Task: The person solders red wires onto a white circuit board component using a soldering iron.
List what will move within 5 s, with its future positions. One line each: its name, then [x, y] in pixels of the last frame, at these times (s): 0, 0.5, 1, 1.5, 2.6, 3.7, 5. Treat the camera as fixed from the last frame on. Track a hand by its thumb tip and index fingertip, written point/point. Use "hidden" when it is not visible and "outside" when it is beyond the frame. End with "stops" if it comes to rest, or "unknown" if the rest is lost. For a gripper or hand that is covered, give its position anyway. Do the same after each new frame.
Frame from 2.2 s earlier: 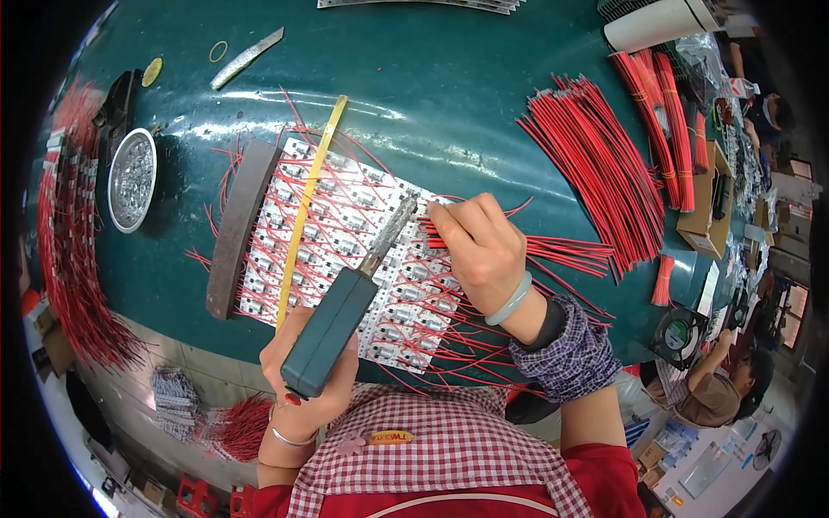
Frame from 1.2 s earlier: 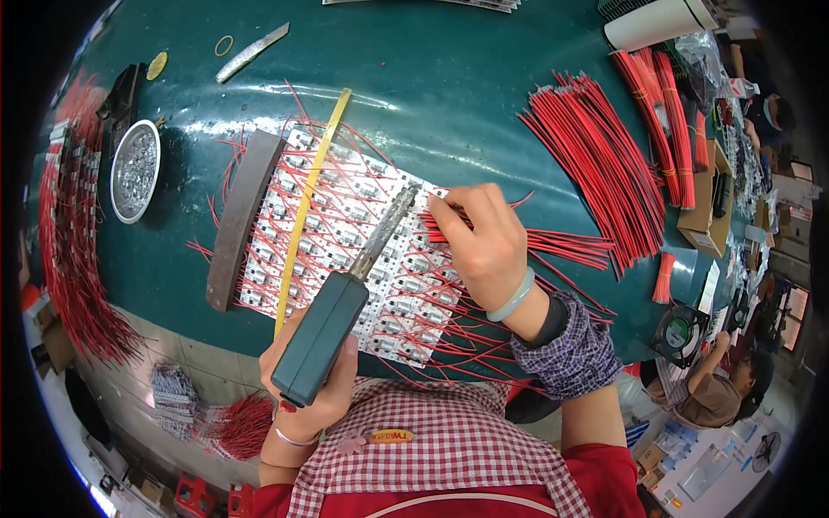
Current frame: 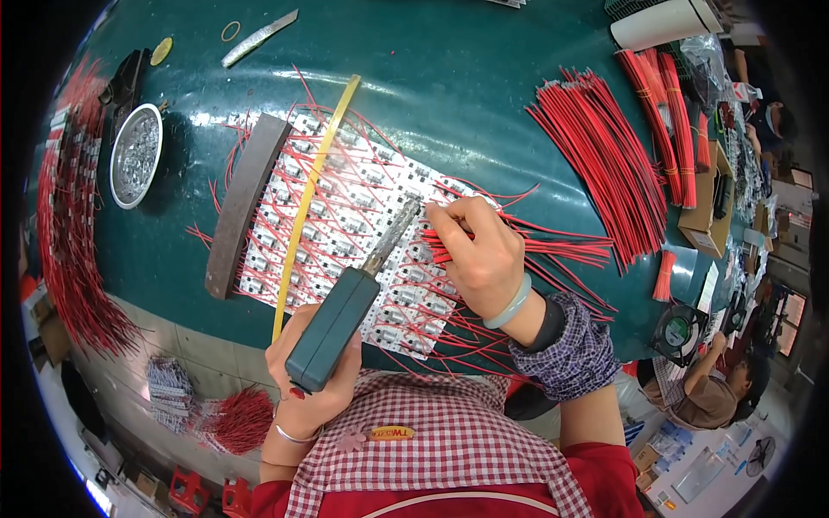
green-handled soldering iron: [347, 299] [350, 300] [346, 308] [365, 306] [327, 315] [350, 319] [360, 325]
small bunch of red wires: [535, 246] [532, 244] [532, 245] [530, 245] [529, 263] [527, 264] [522, 266]
left hand: [349, 339]/[343, 321] [349, 336]/[341, 325] [346, 344]/[341, 330] [356, 353]/[346, 334] [339, 354]/[325, 333] [348, 355]/[341, 346] [354, 367]/[343, 350]
right hand: [456, 242]/[432, 206] [455, 240]/[430, 205] [456, 238]/[429, 206] [444, 235]/[429, 207] [450, 257]/[428, 220] [443, 260]/[426, 228] [435, 262]/[419, 230]

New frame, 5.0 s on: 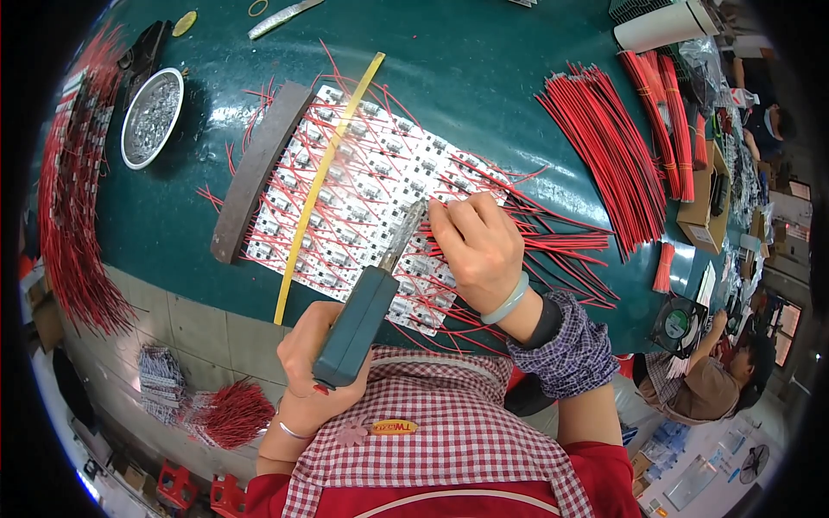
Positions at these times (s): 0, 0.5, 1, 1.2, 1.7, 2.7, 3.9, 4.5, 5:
green-handled soldering iron: [369, 297] [364, 297] [360, 298] [365, 291] [368, 291] [339, 302] [354, 306] [347, 313] [355, 314]
left hand: [360, 342]/[351, 322] [357, 340]/[350, 325] [356, 336]/[348, 311] [359, 333]/[352, 307] [361, 331]/[352, 318] [348, 338]/[336, 318] [351, 343]/[344, 325] stops
right hand: [447, 236]/[434, 202] [446, 232]/[438, 201] [452, 231]/[439, 200] [446, 232]/[436, 204] [445, 231]/[440, 199] [464, 240]/[438, 194] [454, 253]/[429, 217] stops

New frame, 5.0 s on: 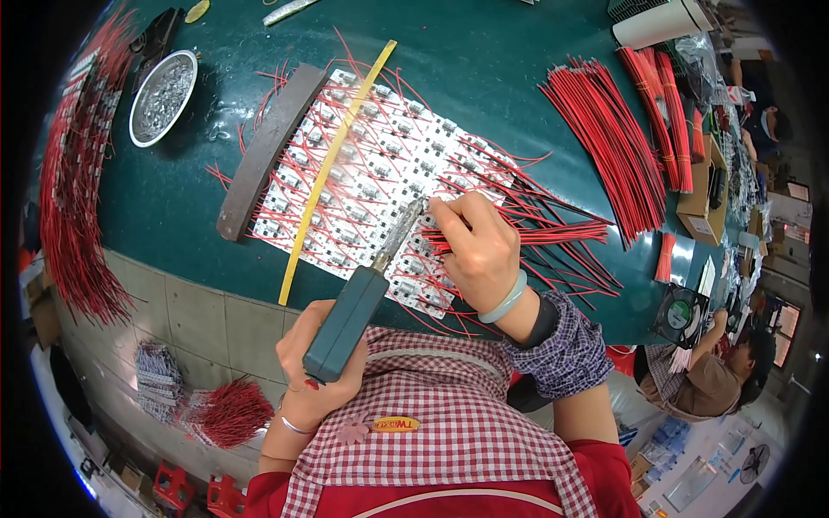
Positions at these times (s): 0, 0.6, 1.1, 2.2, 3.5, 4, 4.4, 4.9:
green-handled soldering iron: [360, 297] [371, 298] [353, 299] [377, 271] [355, 281] [328, 282] [323, 293] [330, 303]
small bunch of red wires: [530, 234] [528, 236] [528, 235] [536, 226] [651, 162] [570, 256] [538, 259] [531, 263]
left hand: [355, 333]/[347, 313] [362, 340]/[351, 323] [352, 333]/[347, 315] [370, 313]/[361, 293] [356, 317]/[345, 297] [345, 319]/[333, 305] [339, 328]/[326, 311] [345, 338]/[334, 320]
right hand: [458, 234]/[435, 200] [441, 230]/[436, 204] [444, 231]/[439, 203] [453, 207]/[448, 186] [535, 129]/[530, 101] [486, 214]/[469, 161] [457, 235]/[440, 205] [446, 242]/[433, 218]

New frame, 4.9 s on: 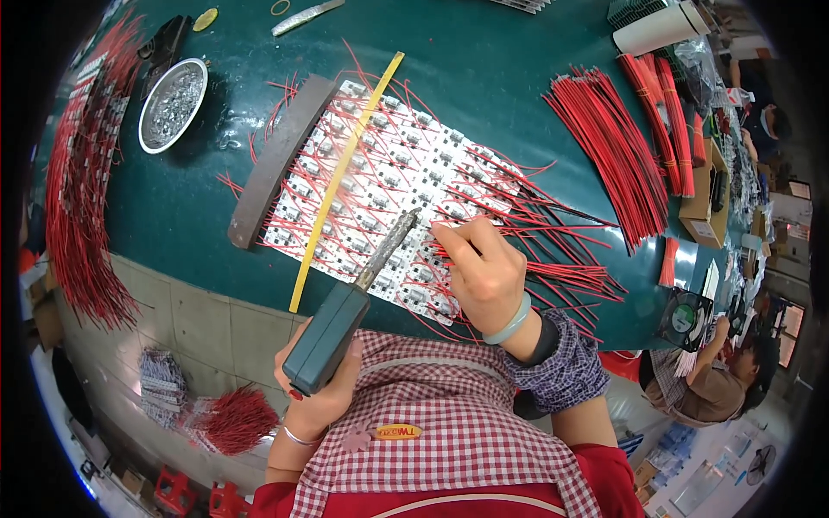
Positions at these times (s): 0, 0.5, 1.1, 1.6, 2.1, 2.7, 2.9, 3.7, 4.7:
green-handled soldering iron: [339, 311] [356, 315] [351, 319] [357, 325] [371, 327] [370, 328] [370, 328] [363, 325] [358, 333]
left hand: [354, 346]/[344, 328] [355, 350]/[347, 335] [353, 356]/[346, 338] [357, 359]/[348, 340] [365, 365]/[354, 341] [361, 354]/[358, 343] stops

